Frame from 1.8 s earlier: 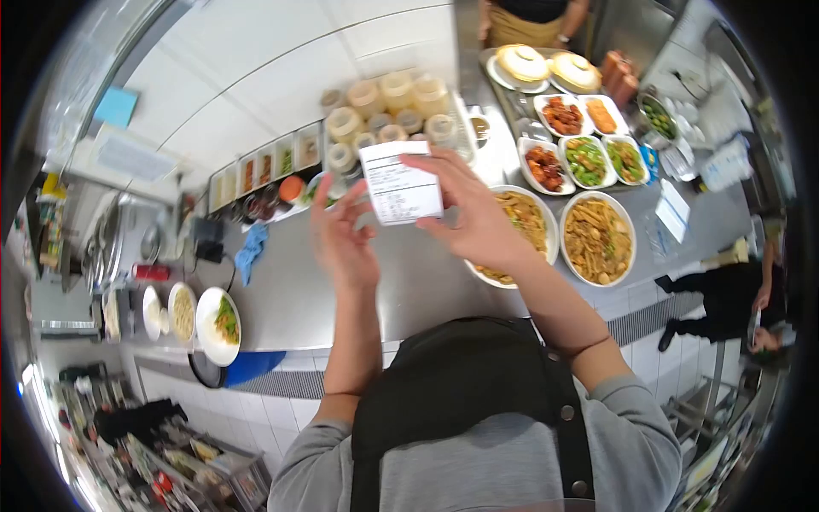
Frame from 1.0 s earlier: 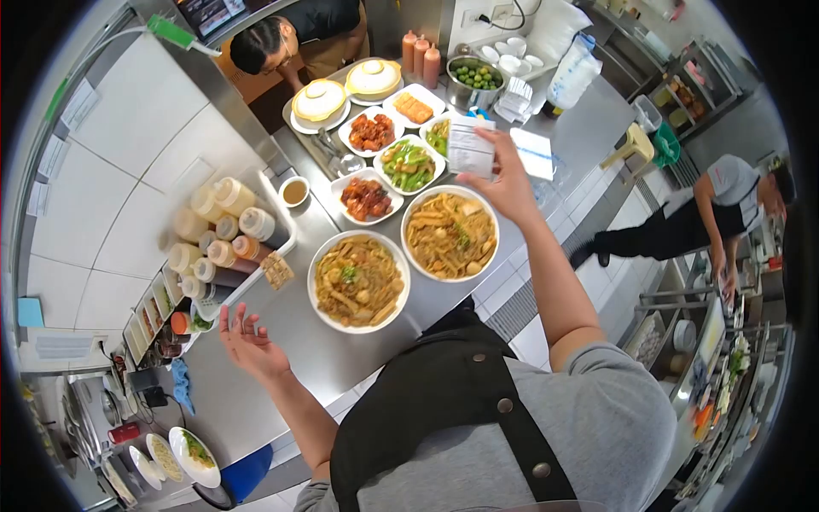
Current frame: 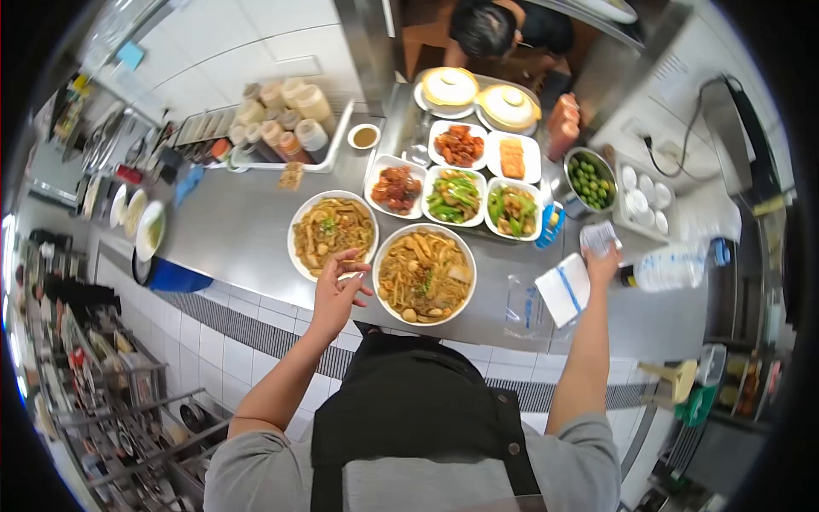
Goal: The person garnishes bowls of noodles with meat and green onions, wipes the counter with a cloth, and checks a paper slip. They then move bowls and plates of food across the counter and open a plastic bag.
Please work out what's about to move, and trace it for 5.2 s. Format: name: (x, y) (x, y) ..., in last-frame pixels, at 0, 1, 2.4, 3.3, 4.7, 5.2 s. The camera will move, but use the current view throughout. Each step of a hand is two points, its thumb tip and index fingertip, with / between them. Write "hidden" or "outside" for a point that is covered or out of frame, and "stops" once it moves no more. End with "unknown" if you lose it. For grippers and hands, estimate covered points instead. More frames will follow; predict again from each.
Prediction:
white paper order slip: (598, 238) (575, 235) (575, 235) (575, 235) hidden hidden
blue cleaning cloth: (189, 183) (189, 183) (187, 243) (251, 253) (265, 289) (250, 252)
white plate of rice, meat and green vegetables: (151, 230) (151, 230) (151, 230) (147, 232) (207, 211) (207, 211)
left hand: (361, 275)/(355, 252) (208, 213)/(202, 216) (184, 253)/(186, 247) (149, 243)/(150, 243) (307, 401)/(312, 402) (353, 432)/(358, 433)
right hand: (586, 250)/(612, 237) (538, 403)/(549, 409) (258, 289)/(265, 285) (250, 256)/(247, 252) (251, 291)/(251, 289) (235, 251)/(231, 244)

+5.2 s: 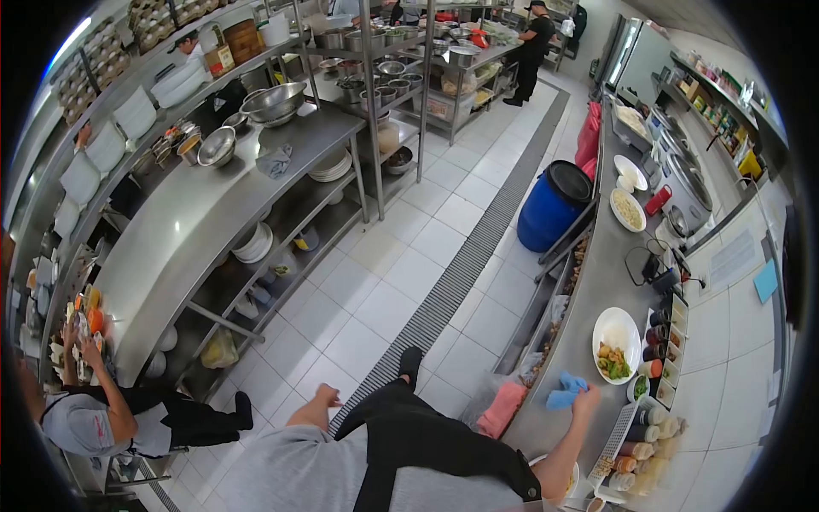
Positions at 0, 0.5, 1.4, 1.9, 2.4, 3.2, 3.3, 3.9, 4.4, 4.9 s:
blue cleaning cloth: (566, 392) (573, 383) (581, 327) (605, 249) (615, 240) (614, 269) stops
left hand: (344, 394)/(340, 396) (362, 346)/(359, 343) (396, 303)/(394, 301) (462, 275)/(459, 276) (507, 258)/(502, 259) (518, 255)/(513, 256) (531, 266)/(523, 266) (565, 290)/(565, 294) (565, 300)/(566, 300) (564, 292)/(562, 295)
right hand: (577, 389)/(584, 385) (562, 387)/(569, 384) (573, 326)/(574, 327) (595, 246)/(595, 248) (603, 240)/(602, 241) (602, 270)/(616, 271) (598, 274)/(608, 275) stops

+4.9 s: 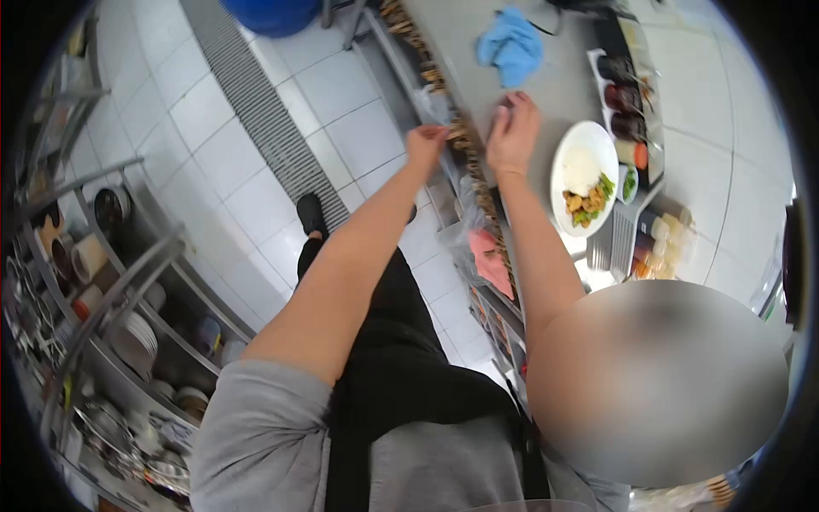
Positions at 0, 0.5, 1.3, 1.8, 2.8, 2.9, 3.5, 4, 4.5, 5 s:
white bowl of stir-fried noodles: (582, 319) (582, 319) (582, 319) (581, 322) (604, 322) stops
white bowl of stir-fried noodles: (572, 362) (572, 362) (572, 362) (575, 362) (622, 323) stops
wooden clothespin: (453, 131) (527, 120) (583, 124) stops
left hand: (447, 132)/(445, 131) (540, 142)/(535, 136) (614, 135)/(614, 115) (573, 322)/(579, 298) (593, 332)/(593, 312) (589, 349)/(588, 334) (491, 243)/(502, 241) (441, 161)/(448, 157) (414, 82)/(425, 79) (432, 76)/(436, 81)
right hand: (503, 108)/(511, 97) (509, 194)/(513, 175) (545, 375)/(545, 374) (557, 383)/(555, 376) (610, 345)/(606, 341) (610, 350)/(609, 348) (555, 324)/(573, 308) (472, 159)/(500, 127) (458, 149)/(491, 113) unknown

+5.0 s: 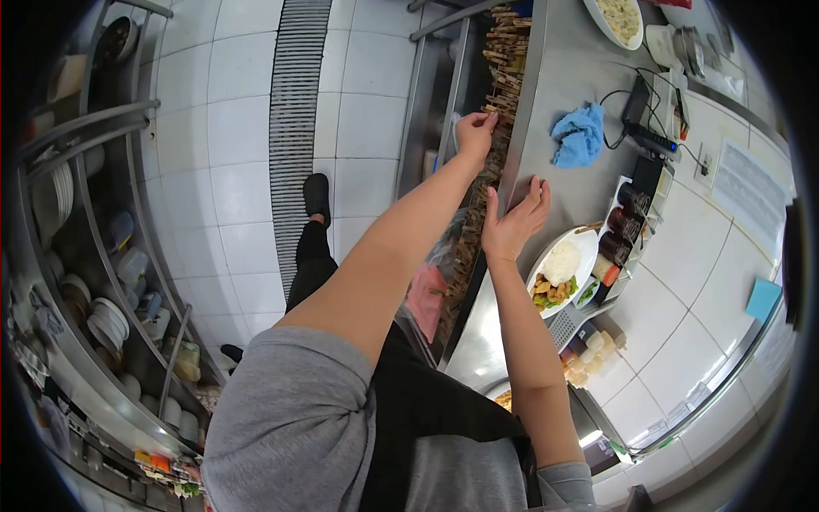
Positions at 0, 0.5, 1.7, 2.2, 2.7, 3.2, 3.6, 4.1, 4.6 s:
white plate of rice, meat and green vegetables: (563, 271) (563, 271) (563, 271) (563, 271) (563, 271) (563, 271) (563, 271) (563, 271) (530, 310)
white bowl of stir-fried noodles: (502, 397) (502, 397) (502, 397) (502, 397) (502, 397) (501, 395) (482, 404) (473, 414) (479, 422)
wooden clothespin: (587, 229) (587, 229) (587, 229) (587, 229) (587, 229) (587, 229) (587, 229) (587, 229) (564, 276)
wooden clothespin: (499, 118) (483, 115) (532, 449) (534, 410) (528, 407) stops
left hand: (496, 114)/(494, 120) (468, 104)/(463, 107) (474, 433)/(475, 432) (440, 393)/(440, 389) (363, 370)/(355, 367) (384, 343)/(378, 341) (317, 346)/(312, 340) (526, 306)/(523, 284) (497, 329)/(507, 304)

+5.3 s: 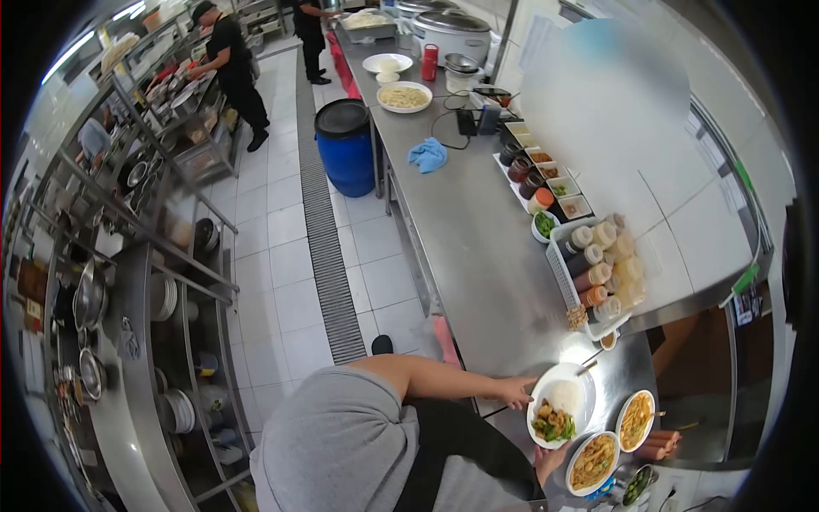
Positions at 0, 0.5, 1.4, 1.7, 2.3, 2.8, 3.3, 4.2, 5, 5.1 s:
square white dish of meat and red onion: hidden hidden hidden hidden (201, 76) (201, 76) (201, 76) (199, 80) (189, 91) (195, 102)
left hand: (529, 398)/(536, 381) (401, 295)/(403, 301) (284, 180)/(286, 181) (286, 117)/(288, 119) (259, 111)/(257, 114) (209, 87)/(210, 86) (229, 145)/(229, 146) (225, 121)/(224, 125) (224, 113)/(223, 120) (214, 103)/(211, 111)
right hand: (571, 441)/(564, 438) (568, 371)/(591, 380) (388, 233)/(397, 236) (371, 168)/(375, 171) (346, 134)/(348, 137) (324, 114)/(324, 119) (315, 113)/(319, 117) (204, 78)/(207, 79) (194, 83)/(188, 89) (198, 94)/(192, 101)

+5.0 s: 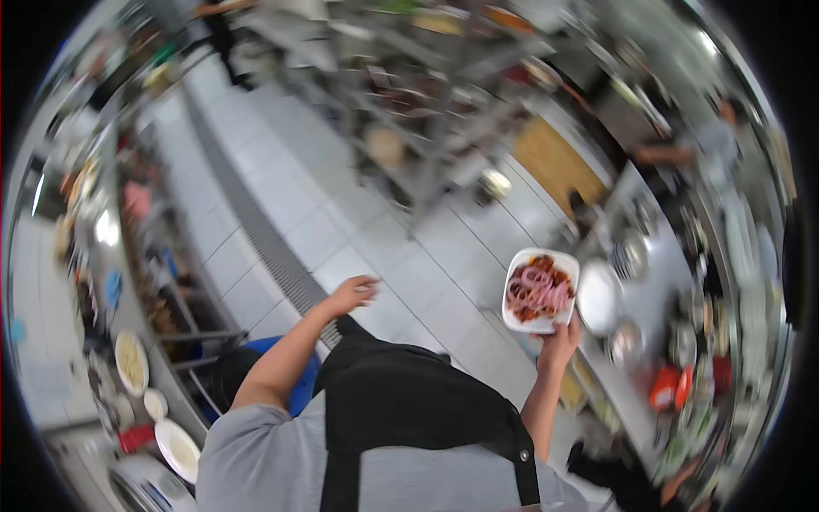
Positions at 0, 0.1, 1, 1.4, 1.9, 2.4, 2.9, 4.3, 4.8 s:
blue cleaning cloth: (113, 288) (113, 288) (113, 288) (118, 285) (101, 262) (100, 259) (105, 253) stops
square white dish of meat and red onion: (540, 291) (445, 258) (138, 178) (109, 178) (98, 195) (93, 215) stops
small white cup of rice: (155, 403) (155, 403) (155, 403) (155, 403) (155, 403) (155, 403) (155, 403) (150, 408) (90, 350)
left hand: (371, 292)/(373, 283) (343, 265)/(351, 252) (125, 280)/(121, 286) (114, 283)/(112, 290) (97, 262)/(98, 265) (98, 257)/(98, 259) (103, 251)/(103, 255) (144, 401)/(153, 412) (92, 337)/(85, 363)
right hand: (556, 322)/(561, 300) (475, 286)/(475, 263) (151, 164)/(149, 166) (118, 163)/(118, 167) (103, 184)/(103, 188) (96, 197)/(99, 201) (104, 186)/(105, 184) (102, 195)/(107, 187) (99, 192)/(101, 192)

